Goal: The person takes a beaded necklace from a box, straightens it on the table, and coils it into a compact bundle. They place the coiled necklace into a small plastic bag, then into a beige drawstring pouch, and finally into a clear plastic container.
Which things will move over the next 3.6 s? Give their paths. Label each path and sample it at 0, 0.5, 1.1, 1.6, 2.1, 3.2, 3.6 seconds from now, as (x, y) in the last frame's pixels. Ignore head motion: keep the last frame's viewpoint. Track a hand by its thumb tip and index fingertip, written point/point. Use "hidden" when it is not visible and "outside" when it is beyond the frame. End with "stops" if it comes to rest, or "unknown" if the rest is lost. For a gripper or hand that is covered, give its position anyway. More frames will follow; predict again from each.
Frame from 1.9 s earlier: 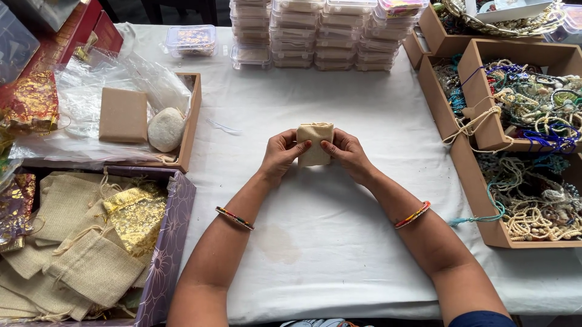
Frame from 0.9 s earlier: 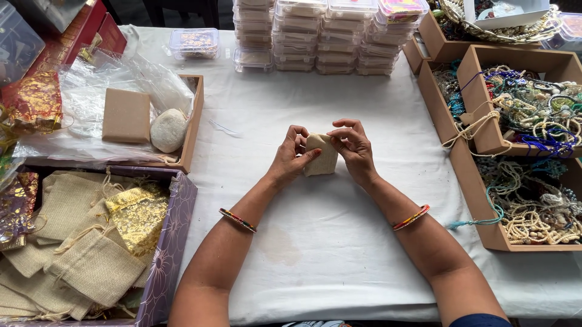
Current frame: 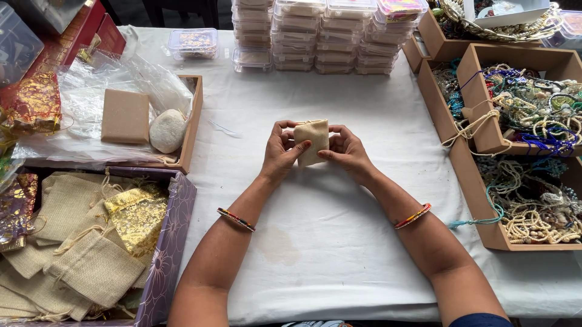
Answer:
left hand: (310, 142)/(299, 128) (306, 139)/(301, 126) (311, 145)/(306, 132) (311, 143)/(307, 134) (314, 146)/(307, 129) (314, 153)/(310, 134) (316, 160)/(306, 127)
right hand: (320, 152)/(322, 130) (320, 153)/(322, 132) (323, 150)/(322, 136) (315, 157)/(318, 143) stops

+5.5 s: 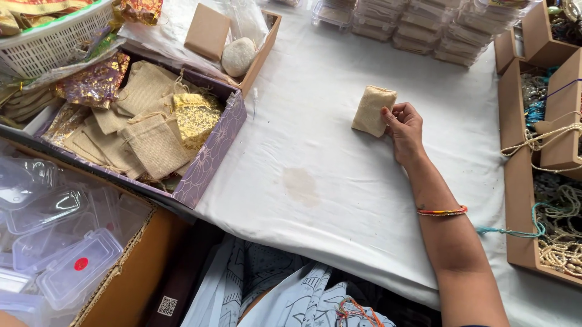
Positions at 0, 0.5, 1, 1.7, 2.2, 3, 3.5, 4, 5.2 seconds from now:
beige drawstring pouch: (374, 111) (386, 107) (389, 104) (419, 92) (358, 113) (356, 129) (350, 132) (352, 128) (360, 126)
clear plastic container with hinged lid: hidden (327, 125) (338, 122) (354, 120) (354, 122) (358, 125) (357, 124) stops
right hand: (384, 108)/(388, 111) (392, 107)/(397, 111) (398, 104)/(402, 108) (417, 102)/(424, 102) (365, 118)/(366, 102) (366, 118)/(363, 117) (353, 129)/(356, 121) (358, 146)/(360, 131) (361, 141)/(367, 130)

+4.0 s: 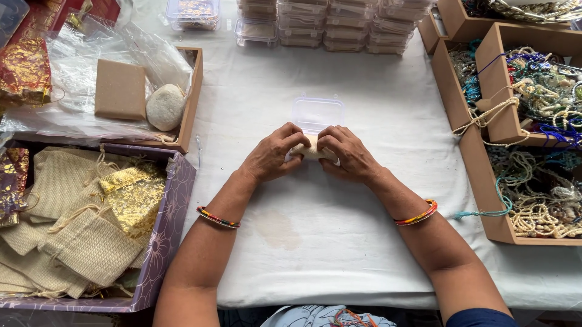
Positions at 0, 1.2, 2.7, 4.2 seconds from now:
left hand: (300, 157)/(307, 146) (313, 154)/(305, 151) (308, 150)/(306, 125) (309, 152)/(308, 128)
right hand: (322, 164)/(320, 149) (323, 158)/(326, 145) (328, 156)/(331, 119) (334, 148)/(328, 131)

